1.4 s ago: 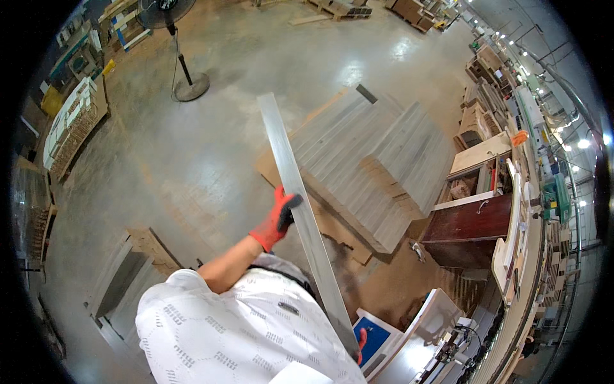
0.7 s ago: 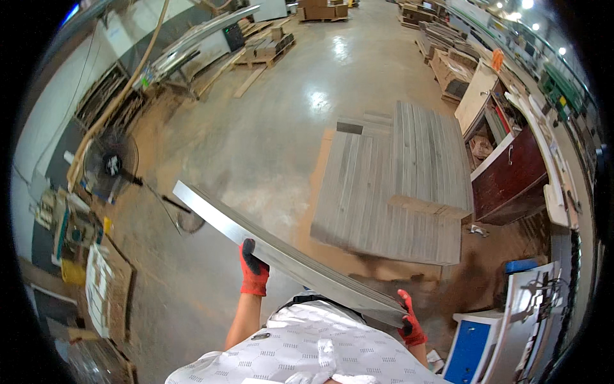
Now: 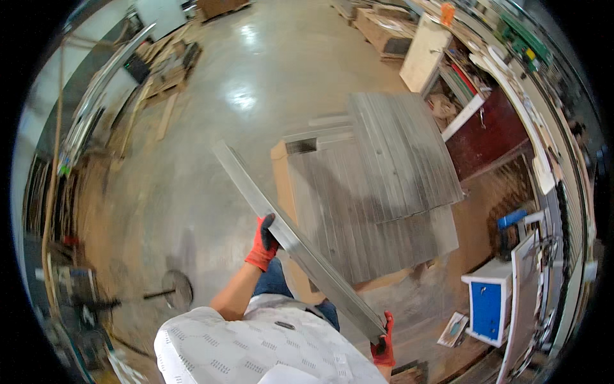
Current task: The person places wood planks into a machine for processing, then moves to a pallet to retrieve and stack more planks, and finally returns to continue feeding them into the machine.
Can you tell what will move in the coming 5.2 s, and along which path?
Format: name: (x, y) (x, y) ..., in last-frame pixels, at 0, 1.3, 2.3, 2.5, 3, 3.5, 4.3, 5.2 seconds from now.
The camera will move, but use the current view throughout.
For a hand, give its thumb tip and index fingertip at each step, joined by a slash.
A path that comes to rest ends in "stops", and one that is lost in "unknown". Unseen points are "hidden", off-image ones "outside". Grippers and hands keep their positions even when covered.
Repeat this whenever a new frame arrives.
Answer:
bundle of grey wood planks: (295, 244) (358, 168) hidden hidden hidden hidden hidden hidden
left hand: (271, 215)/(280, 213) (356, 143)/(362, 146) (242, 201)/(248, 201) (264, 232)/(268, 235) (286, 323)/(279, 319) (340, 364)/(335, 362) outside outside
right hand: (382, 335)/(389, 312) (390, 245)/(382, 241) (240, 269)/(242, 271) (254, 315)/(256, 316) (218, 364)/(216, 358) (253, 377)/(251, 372) outside outside

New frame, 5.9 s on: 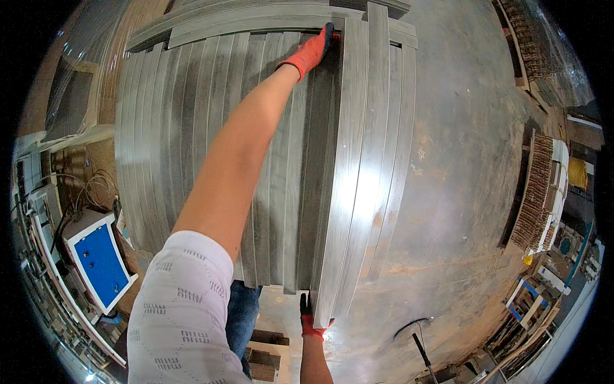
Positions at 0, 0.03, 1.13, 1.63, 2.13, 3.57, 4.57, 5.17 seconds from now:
bundle of grey wood planks: (328, 173) (327, 173) (306, 229) (296, 251) (289, 262) (155, 356) (88, 334) (79, 315)
left hand: (321, 26)/(329, 35) (322, 30)/(328, 37) (288, 100)/(302, 81) (300, 196)/(307, 191) (293, 204)/(302, 206) (140, 382)/(136, 370) (101, 363)/(100, 353) (94, 349)/(96, 346)
right hand: (336, 312)/(327, 298) (337, 314)/(328, 299) (330, 342)/(321, 325) (313, 353)/(317, 331) (284, 374)/(293, 352) outside/(235, 383) (60, 317)/(55, 307) (42, 272)/(41, 268)

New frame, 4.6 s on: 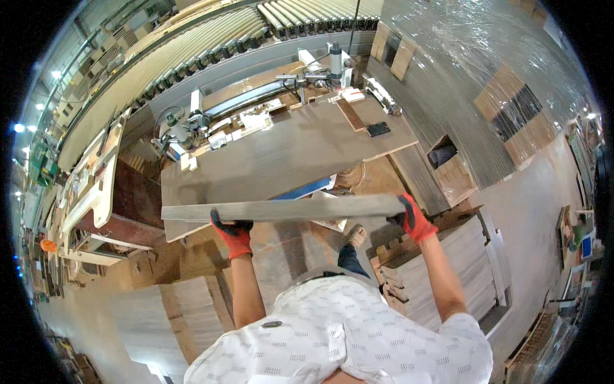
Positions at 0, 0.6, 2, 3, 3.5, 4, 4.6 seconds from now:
bundle of grey wood planks: (290, 208) (291, 177) (302, 185) stops
grey wood plank: hidden hidden (258, 163) (267, 127) (264, 127) (267, 123) (269, 123)
left hand: (212, 213)/(222, 205) (230, 196)/(224, 194) (267, 170)/(259, 157) (251, 137)/(248, 126) (254, 137)/(250, 128) (261, 132)/(257, 122) (267, 129)/(262, 121)
right hand: (396, 211)/(394, 196) (377, 141)/(370, 134) (391, 160)/(386, 156) (387, 165)/(389, 165) (385, 165)/(384, 164) (387, 174)/(384, 173) (386, 169)/(382, 169)

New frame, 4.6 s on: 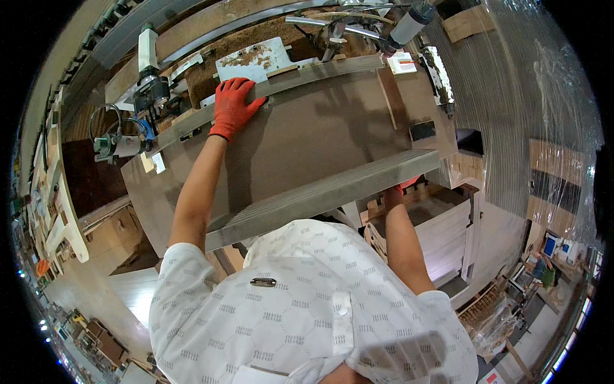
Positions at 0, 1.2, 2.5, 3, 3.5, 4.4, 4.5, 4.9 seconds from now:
grey wood plank: (266, 88) (253, 95) (278, 78) (269, 86) (269, 81) (265, 82) (263, 84) (261, 88)
left hand: (263, 99)/(254, 84) (286, 96)/(262, 92) (278, 90)/(255, 85) (280, 93)/(256, 89) stops
right hand: (411, 166)/(405, 158) (436, 172)/(441, 163) (272, 218)/(271, 202) (275, 225)/(267, 203) (275, 216)/(269, 193) (273, 206)/(269, 186) (272, 206)/(270, 186) (276, 211)/(273, 192)

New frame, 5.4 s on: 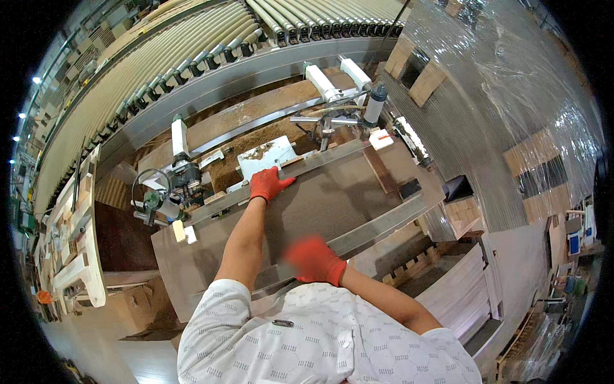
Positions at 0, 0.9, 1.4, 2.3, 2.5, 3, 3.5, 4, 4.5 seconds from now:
grey wood plank: (274, 180) (274, 176) (283, 183) (308, 211) (305, 217) (301, 226) (275, 228) (272, 235) (263, 247)
left hand: (295, 180)/(274, 178) (283, 185)/(272, 175) (294, 192)/(285, 176) (258, 229)/(261, 220) (247, 231)/(246, 225) (239, 250)/(232, 244) (258, 256)/(259, 233) (268, 257)/(259, 241) (181, 273)/(151, 268)
right hand: (299, 276)/(294, 257) (295, 277)/(294, 250) (291, 267)/(291, 244) (410, 181)/(431, 155) (411, 187)/(430, 157) (404, 180)/(414, 158) (374, 175)/(373, 172) (332, 210)/(328, 198) (340, 257)/(329, 230)

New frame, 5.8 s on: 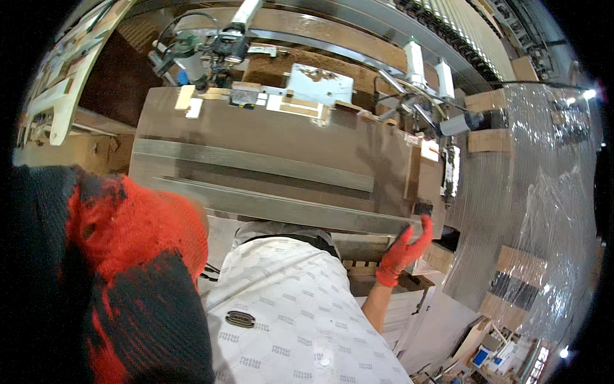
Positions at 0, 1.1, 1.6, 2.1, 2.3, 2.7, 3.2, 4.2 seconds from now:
grey wood plank: hidden (330, 169) (316, 121) (330, 114) (332, 115) (321, 113) stops
left hand: (262, 213)/(173, 66) (289, 170)/(299, 145) (285, 123)/(292, 104) (301, 115)/(304, 98) (309, 117)/(307, 101) (322, 123)/(309, 105) stops
right hand: (410, 230)/(424, 222) (394, 232)/(389, 223) (397, 235)/(392, 225) (387, 228)/(389, 231) (391, 236)/(389, 232) (391, 231)/(391, 229) (396, 237)/(397, 239) (305, 224)/(309, 203)

